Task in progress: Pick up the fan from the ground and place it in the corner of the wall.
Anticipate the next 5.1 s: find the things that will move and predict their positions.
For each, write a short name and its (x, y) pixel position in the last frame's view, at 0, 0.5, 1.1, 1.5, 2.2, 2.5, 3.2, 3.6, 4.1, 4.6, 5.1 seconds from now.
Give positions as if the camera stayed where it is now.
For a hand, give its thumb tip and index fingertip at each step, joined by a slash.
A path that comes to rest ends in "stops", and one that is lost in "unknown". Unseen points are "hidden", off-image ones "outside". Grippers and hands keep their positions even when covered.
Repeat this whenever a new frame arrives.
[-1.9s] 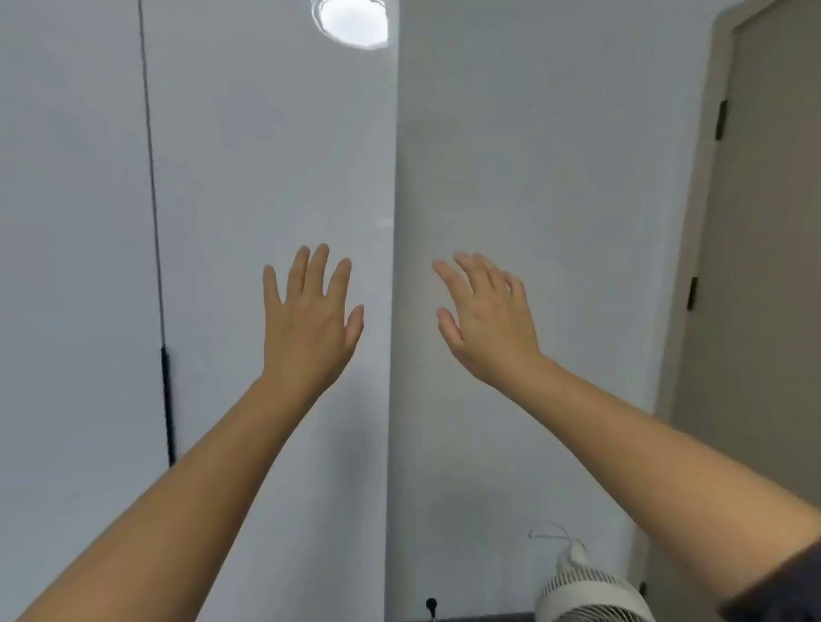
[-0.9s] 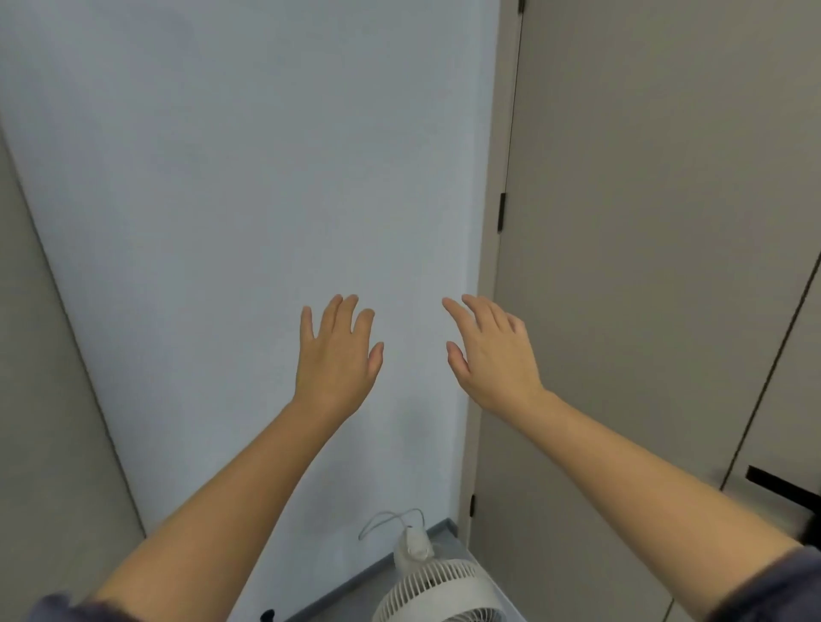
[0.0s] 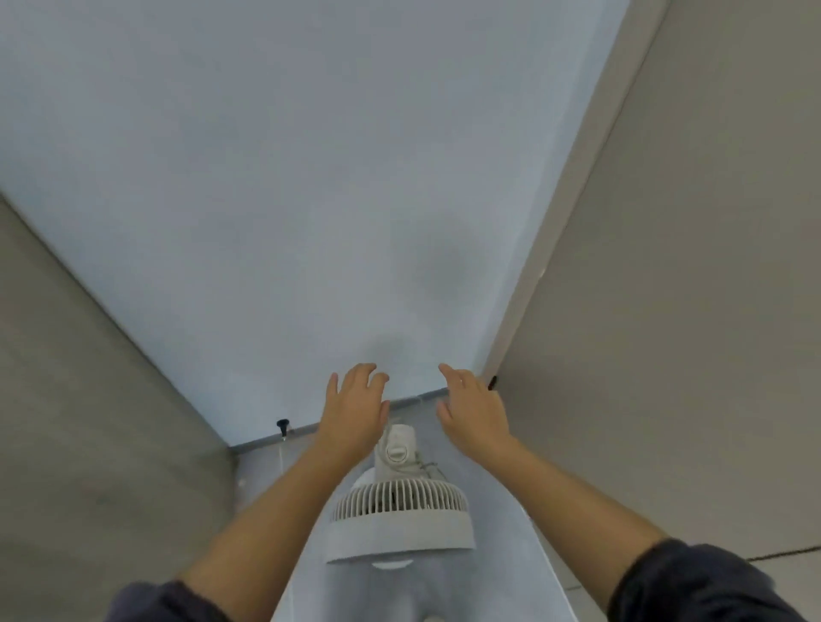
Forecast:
white electric fan: (399, 503) (399, 503) (397, 518) (400, 522) (403, 561) outside outside hidden hidden hidden hidden
fan power cord: (421, 467) (421, 467) (421, 467) (431, 409) (395, 403) (352, 440) outside outside hidden hidden hidden
left hand: (383, 396)/(385, 373) (376, 435)/(365, 423) (373, 445)/(381, 456) (378, 428)/(402, 455) (338, 463)/(371, 480) (285, 531)/(332, 542) outside unknown
right hand: (443, 393)/(445, 361) (418, 434)/(426, 423) (417, 423)/(405, 436) (414, 426)/(397, 449) (382, 443)/(367, 475) (339, 496)/(326, 532) outside unknown

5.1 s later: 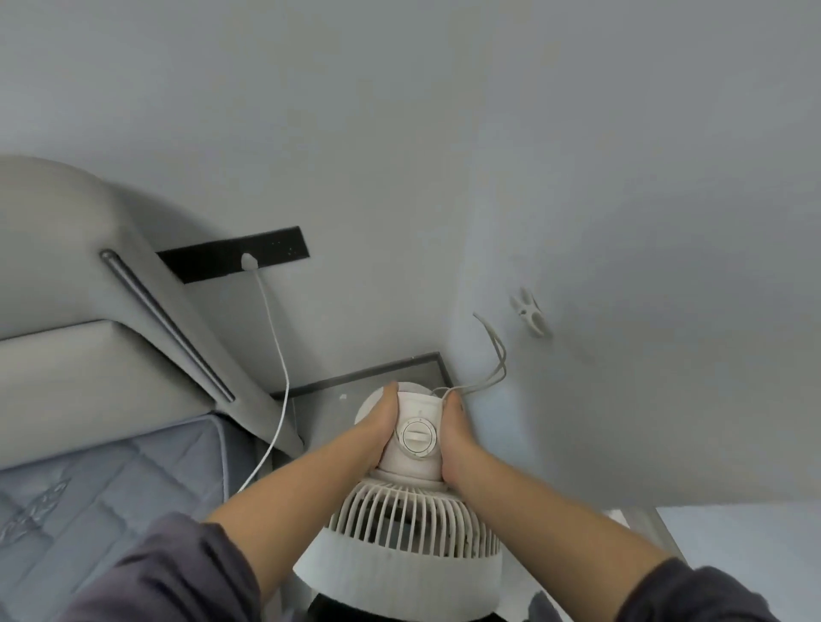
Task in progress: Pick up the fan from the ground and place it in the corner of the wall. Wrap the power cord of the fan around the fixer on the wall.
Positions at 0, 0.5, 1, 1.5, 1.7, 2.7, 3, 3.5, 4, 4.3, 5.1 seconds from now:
white electric fan: (410, 505) (377, 427) (375, 416) (380, 423) (380, 422) (384, 380) (384, 380) (391, 383) stops
fan power cord: (500, 363) (464, 323) (465, 321) (472, 327) (469, 329) (466, 301) (466, 301) (472, 303) (465, 305) (465, 317) (455, 360)
left hand: (397, 381)/(416, 415) (385, 333)/(398, 358) (393, 327)/(406, 349) (394, 329)/(409, 355) (395, 330)/(409, 355) (396, 297)/(407, 324) (398, 301)/(409, 327) (411, 294)/(410, 327) (408, 291)/(409, 293) (438, 271)/(440, 273) (440, 287)/(441, 296)
right hand: (449, 392)/(417, 409) (427, 344)/(403, 349) (427, 338)/(408, 346) (432, 343)/(410, 354) (430, 346)/(408, 357) (429, 311)/(417, 320) (427, 309)/(411, 320) (438, 315)/(418, 326) (450, 334)/(440, 337) (470, 356)/(465, 360) (499, 406)/(492, 409)

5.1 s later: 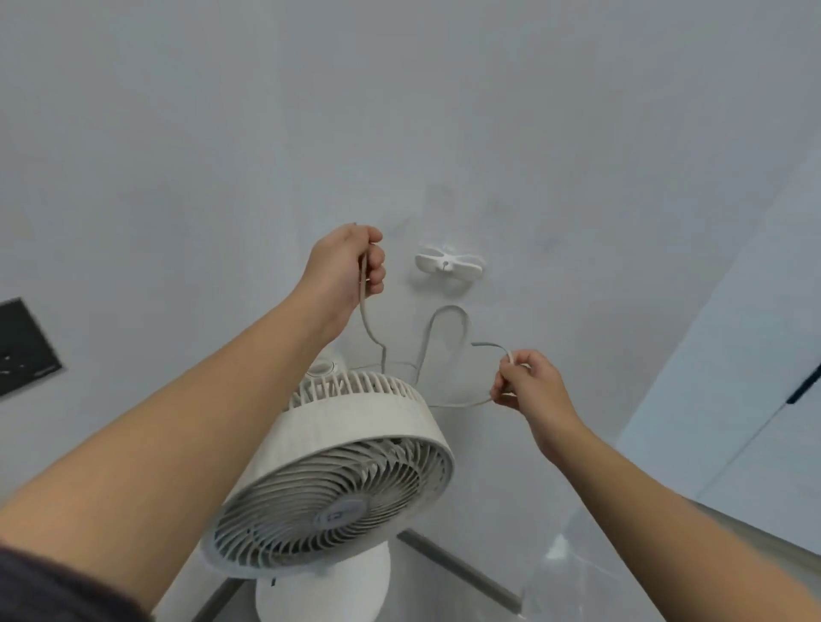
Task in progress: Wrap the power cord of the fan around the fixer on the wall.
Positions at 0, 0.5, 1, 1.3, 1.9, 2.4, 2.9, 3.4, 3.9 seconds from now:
fan power cord: (427, 340) (523, 333) (554, 338) (572, 327) (601, 230) (591, 215) (508, 233) (461, 208) (450, 236)
left hand: (365, 240)/(379, 242) (361, 237)/(379, 233) (493, 269)/(498, 285) (518, 406)/(538, 446) (510, 330)/(488, 299) (438, 262)/(433, 289) (407, 319)/(404, 328) (377, 317)/(374, 338) (375, 291)/(375, 297)
right hand: (503, 364)/(503, 370) (668, 297)/(708, 314) (607, 290)/(604, 299) (648, 260)/(637, 278) (660, 183)/(666, 206) (641, 191)/(645, 220) (571, 230)/(580, 238) (503, 222)/(506, 240) (506, 247)/(524, 272)

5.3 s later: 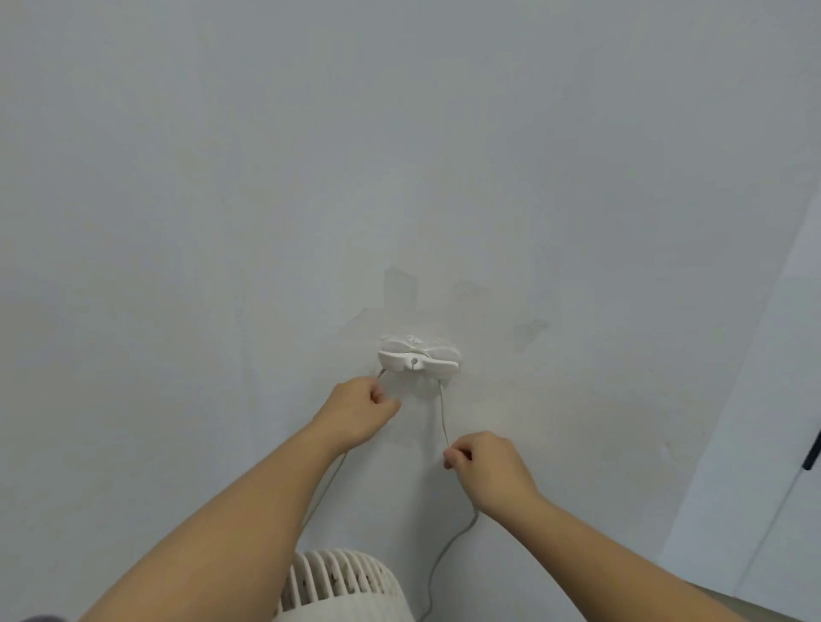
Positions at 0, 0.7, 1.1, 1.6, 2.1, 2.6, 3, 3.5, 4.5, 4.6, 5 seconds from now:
fan power cord: (441, 400) (409, 397) (401, 388) (372, 364) (363, 357) (397, 358) (414, 371) (428, 373) (465, 390) (461, 391) (432, 400)
left hand: (391, 400)/(382, 406) (398, 406)/(392, 423) (382, 391)/(362, 414) (350, 353)/(347, 376) (336, 349)/(351, 375) (387, 366)/(396, 416) (397, 376)/(371, 409) (402, 376)/(364, 401) (445, 429)/(460, 450) (436, 429)/(459, 444) (406, 417)/(392, 443)
right hand: (450, 449)/(445, 468) (462, 432)/(454, 445) (445, 362)/(436, 352) (428, 367)/(390, 358) (374, 346)/(404, 347) (429, 328)/(420, 323) (439, 335)/(424, 336) (439, 347)/(435, 349) (462, 350)/(445, 363) (459, 350)/(446, 364) (448, 353)/(412, 341)

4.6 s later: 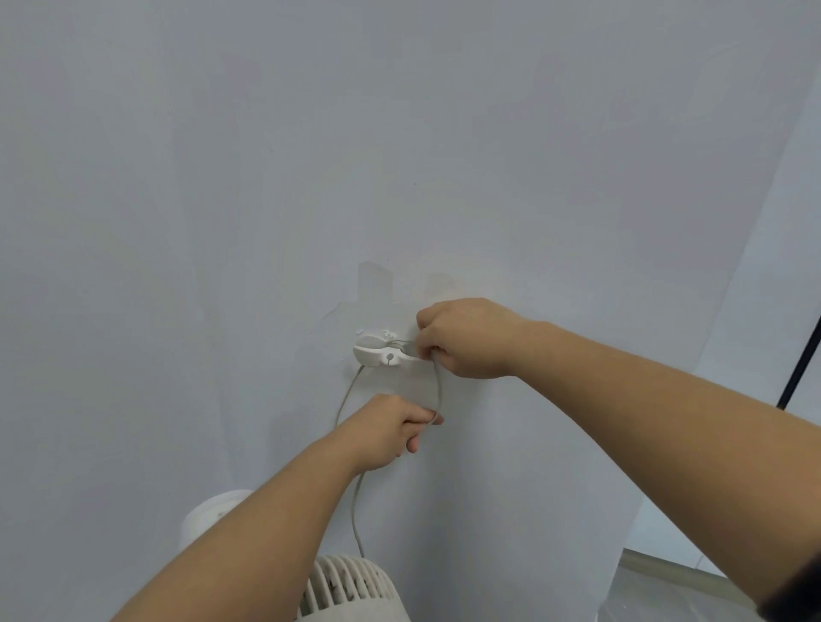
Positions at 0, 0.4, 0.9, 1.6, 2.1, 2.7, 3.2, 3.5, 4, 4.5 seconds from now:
fan power cord: (437, 382) (409, 391) (377, 376) (351, 359) (351, 354) (352, 349) (347, 345) (346, 346) (338, 344) (360, 340)
left hand: (413, 420)/(437, 434) (383, 410)/(369, 436) (347, 373)/(334, 400) (331, 349)/(328, 362) (328, 343)/(330, 347) (327, 340)/(329, 343) (322, 339)/(322, 352) (318, 337)/(317, 358) (312, 340)/(320, 362) (334, 347)/(337, 384)
right hand: (435, 341)/(423, 355) (424, 344)/(388, 333) (419, 342)/(384, 332) (420, 342)/(384, 336) (420, 341)/(386, 337) (416, 343)/(384, 340) (399, 343)/(392, 344) (370, 335)/(401, 343) (349, 333)/(387, 347) (395, 325)/(391, 321)

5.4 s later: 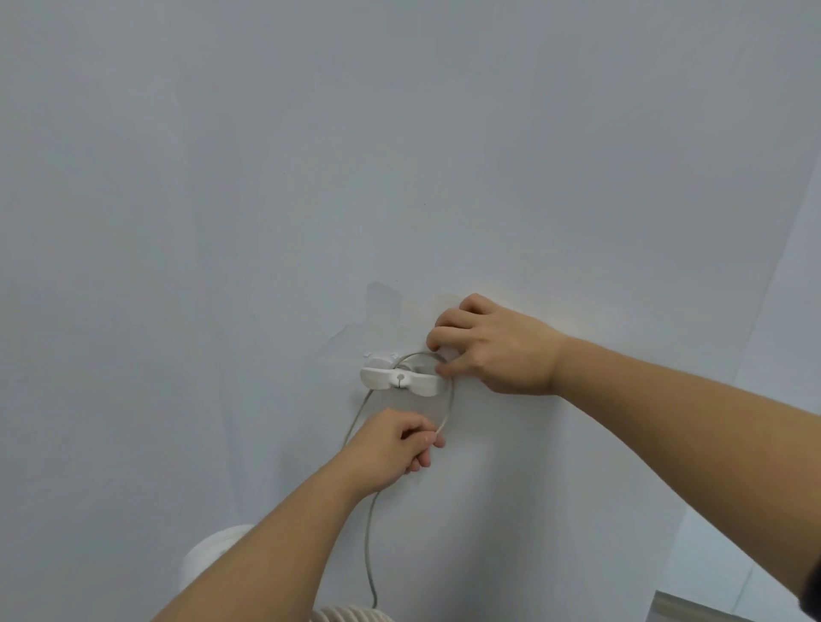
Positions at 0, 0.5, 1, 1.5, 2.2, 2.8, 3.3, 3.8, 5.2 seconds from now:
fan power cord: (450, 391) (427, 412) (391, 420) (356, 384) (384, 371) (416, 391) (435, 397) (455, 398) (390, 419)
left hand: (429, 432)/(444, 446) (409, 444)/(410, 460) (365, 443)/(360, 464) (334, 373)/(334, 394) (358, 379)/(363, 397) (418, 413)/(423, 437) (443, 407)/(450, 441) (457, 423)/(481, 431) (373, 425)/(361, 452)
right hand: (474, 352)/(456, 369) (468, 360)/(428, 367) (465, 363)/(419, 368) (463, 363)/(413, 367) (460, 361)/(422, 363) (465, 361)/(416, 365) (470, 358)/(414, 373) (471, 361)/(426, 369) (466, 360)/(417, 365)

